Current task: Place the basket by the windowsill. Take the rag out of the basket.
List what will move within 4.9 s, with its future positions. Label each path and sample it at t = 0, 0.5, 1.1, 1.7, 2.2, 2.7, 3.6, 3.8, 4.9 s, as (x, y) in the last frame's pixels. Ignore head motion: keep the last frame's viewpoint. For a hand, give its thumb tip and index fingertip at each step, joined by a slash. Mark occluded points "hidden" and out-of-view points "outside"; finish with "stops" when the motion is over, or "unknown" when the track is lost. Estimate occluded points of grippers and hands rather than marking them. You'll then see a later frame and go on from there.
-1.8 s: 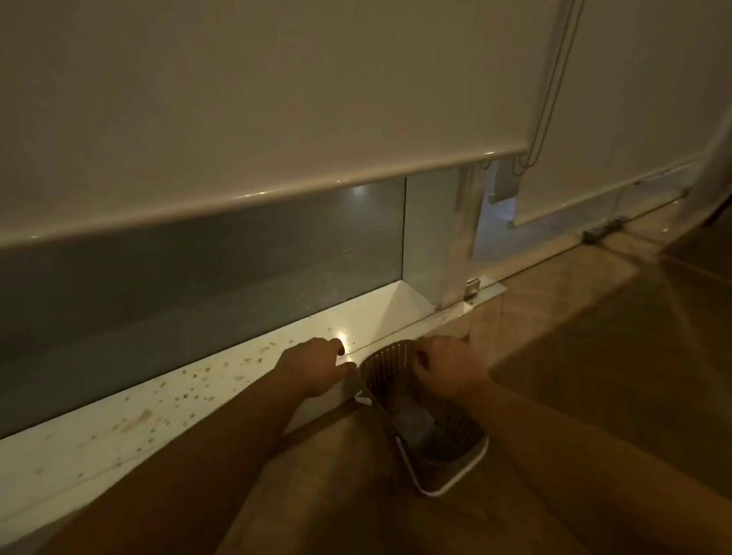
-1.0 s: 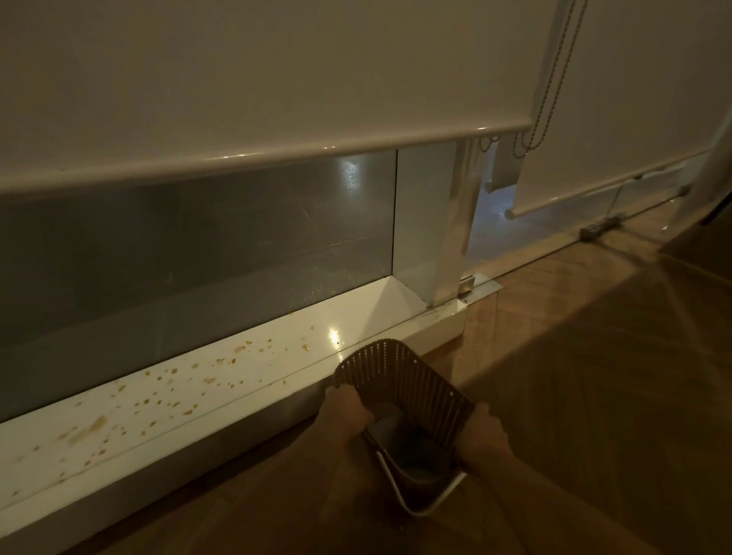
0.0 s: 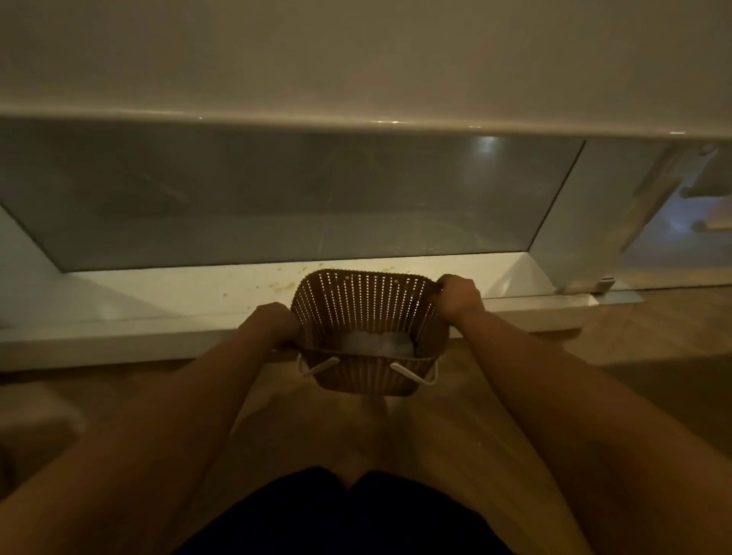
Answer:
brown plastic basket with white handles: (368, 332) (338, 343) (352, 339) (353, 342) (349, 342) (347, 346) stops
gray rag: (375, 344) (375, 344) (375, 344) (375, 344) (375, 344) (375, 344) (337, 383) (333, 386) (324, 309)
left hand: (303, 341)/(295, 346) (276, 365)/(275, 372) (292, 358)/(291, 365) (296, 379)/(290, 372) (296, 381)/(298, 371) (295, 384)/(290, 385) (291, 367)/(284, 352) (294, 381)/(286, 353) (305, 377)/(287, 343)
right hand: (435, 292)/(438, 289) (399, 308)/(397, 308) (406, 314)/(403, 313) (403, 319)/(401, 321) (405, 327)/(405, 331) (404, 326)/(403, 317) (368, 399)/(350, 373) (366, 392)/(341, 368) (351, 315)/(343, 314)

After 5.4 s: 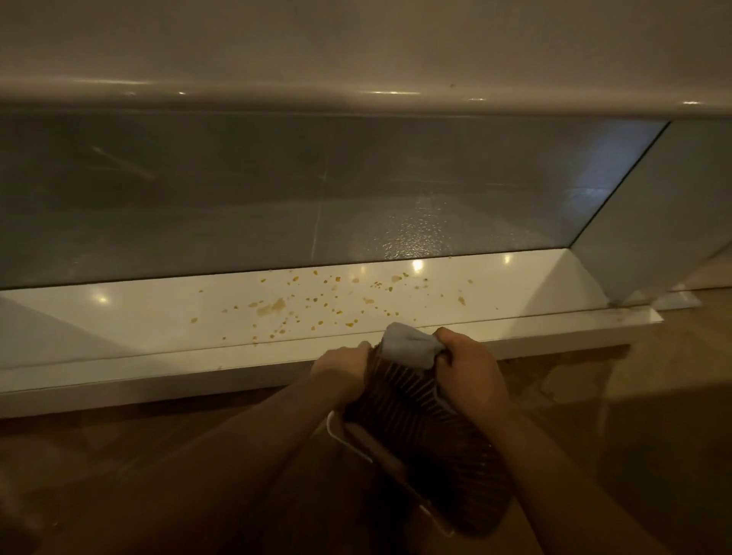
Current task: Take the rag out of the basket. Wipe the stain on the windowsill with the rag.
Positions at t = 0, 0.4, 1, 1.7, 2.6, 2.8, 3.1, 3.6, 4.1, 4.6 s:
brown plastic basket with white handles: (423, 441) (473, 438) (535, 435) (498, 382) stops
gray rag: (412, 348) (490, 344) (525, 313) (483, 292) (474, 299) (449, 299) (432, 302) (398, 307) (450, 290) (508, 278)
right hand: (446, 348)/(438, 356) (524, 353)/(517, 358) (532, 330)/(528, 330) (479, 309)/(484, 283) (451, 310)/(463, 292) (429, 316)/(439, 293) (417, 326)/(419, 294) (395, 322)/(390, 304) (462, 300)/(446, 275) (485, 292)/(488, 282)

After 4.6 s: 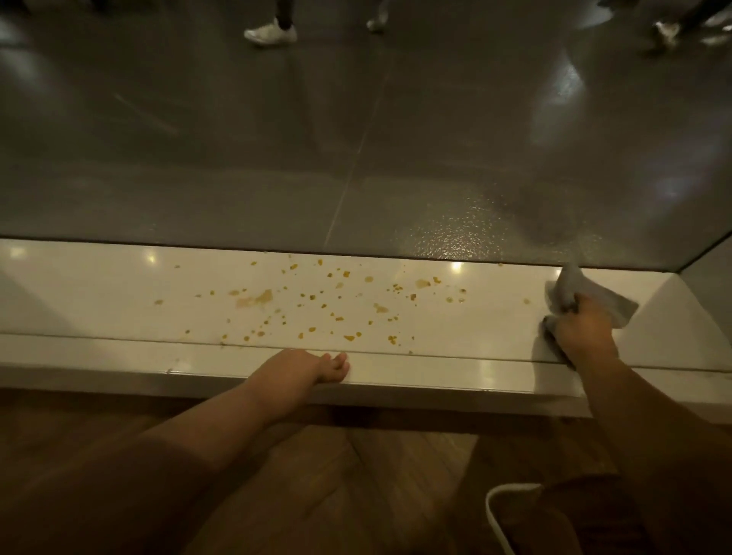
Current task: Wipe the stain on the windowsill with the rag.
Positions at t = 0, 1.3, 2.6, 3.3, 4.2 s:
gray rag: (586, 304) (456, 283) (318, 370) (167, 355) (132, 300)
left hand: (322, 380)/(357, 354) (324, 378)/(359, 356) (316, 392)/(351, 323) (147, 344)/(174, 320) (161, 301)/(147, 274)
right hand: (547, 319)/(553, 306) (442, 295)/(433, 271) (309, 375)/(286, 368) (311, 366)/(314, 324) (445, 370)/(482, 355)

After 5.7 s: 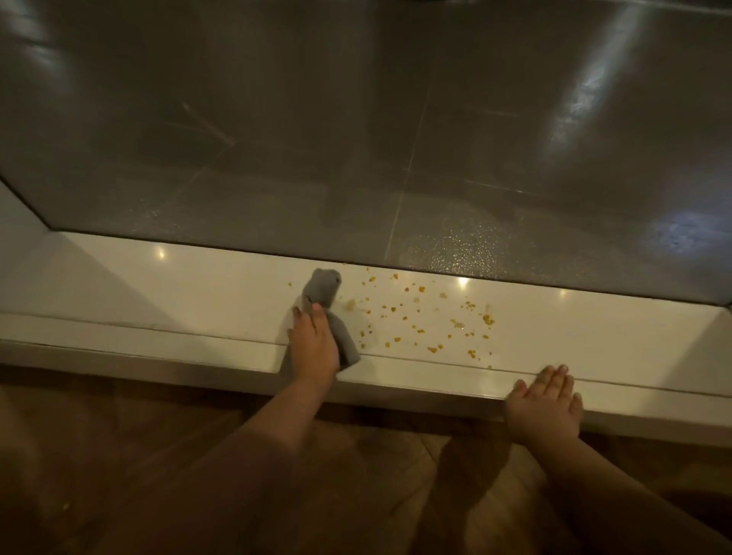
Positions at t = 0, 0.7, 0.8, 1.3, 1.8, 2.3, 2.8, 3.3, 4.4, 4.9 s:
gray rag: (321, 320) (264, 287) (269, 284) (291, 280) (352, 283) (407, 307) (436, 322) (497, 370) (611, 361) (600, 364)
left hand: (316, 306)/(304, 301) (280, 269)/(274, 263) (288, 271)/(279, 258) (314, 279)/(313, 257) (373, 288)/(378, 266) (426, 302)/(432, 296) (445, 303)/(452, 304) (496, 351)/(505, 333) (354, 370)/(301, 322) (353, 370)/(303, 322)
right hand: (523, 380)/(555, 367) (485, 388)/(541, 355) (485, 388)/(541, 356) (484, 388)/(539, 355) (483, 388)/(541, 357) (486, 389)/(541, 357) (483, 372)/(537, 350) (500, 367)/(488, 324) (568, 355)/(571, 327) (572, 350)/(588, 330)

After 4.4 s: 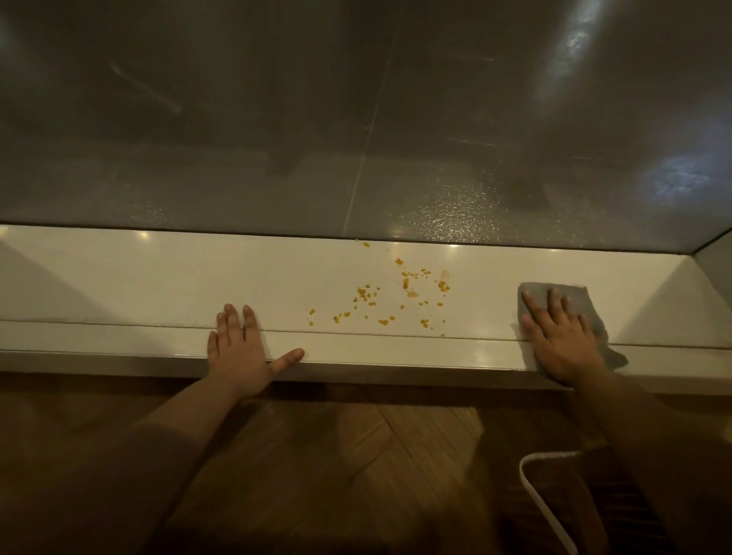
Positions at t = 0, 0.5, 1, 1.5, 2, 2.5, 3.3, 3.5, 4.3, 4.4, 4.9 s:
gray rag: (564, 320) (556, 323) (473, 314) (430, 307) (488, 278) (494, 273) (390, 270) (381, 278) (402, 309) (395, 312) (414, 323)
left hand: (300, 349)/(245, 304) (300, 349)/(247, 303) (302, 349)/(247, 302) (302, 347)/(247, 302) (303, 347)/(248, 302) (300, 348)/(248, 300) (302, 348)/(248, 302) (302, 348)/(250, 301) (301, 347)/(246, 303) (300, 341)/(248, 302) (402, 325)/(422, 278)
right hand: (522, 317)/(528, 288) (527, 311)/(546, 289) (449, 313)/(467, 276) (411, 307)/(431, 266) (500, 274)/(492, 231) (467, 258)/(464, 245) (375, 275)/(355, 261) (368, 277)/(345, 266) (407, 295)/(386, 268) (402, 312)/(380, 276) (403, 338)/(377, 312)

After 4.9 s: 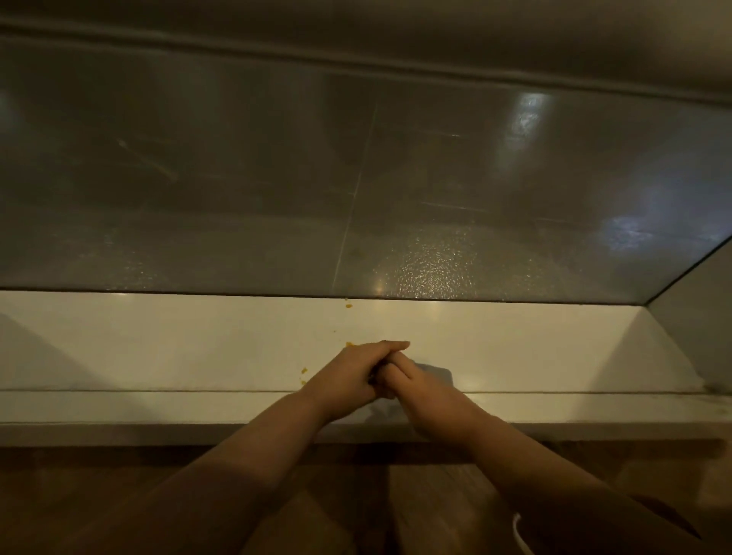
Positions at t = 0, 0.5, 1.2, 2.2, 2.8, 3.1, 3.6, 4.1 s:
gray rag: (403, 380) (355, 318) (342, 315) (373, 341) (390, 321) (404, 327) (409, 333) (402, 371)
left hand: (391, 383)/(408, 337) (333, 313)/(344, 288) (352, 312)/(340, 297) (382, 334)/(391, 328) (397, 307)/(400, 316) (408, 327)/(415, 311) (416, 334)/(425, 315) (417, 366)/(426, 379)
right hand: (393, 395)/(368, 371) (452, 388)/(456, 353) (461, 399)/(478, 368) (460, 400)/(472, 368) stops

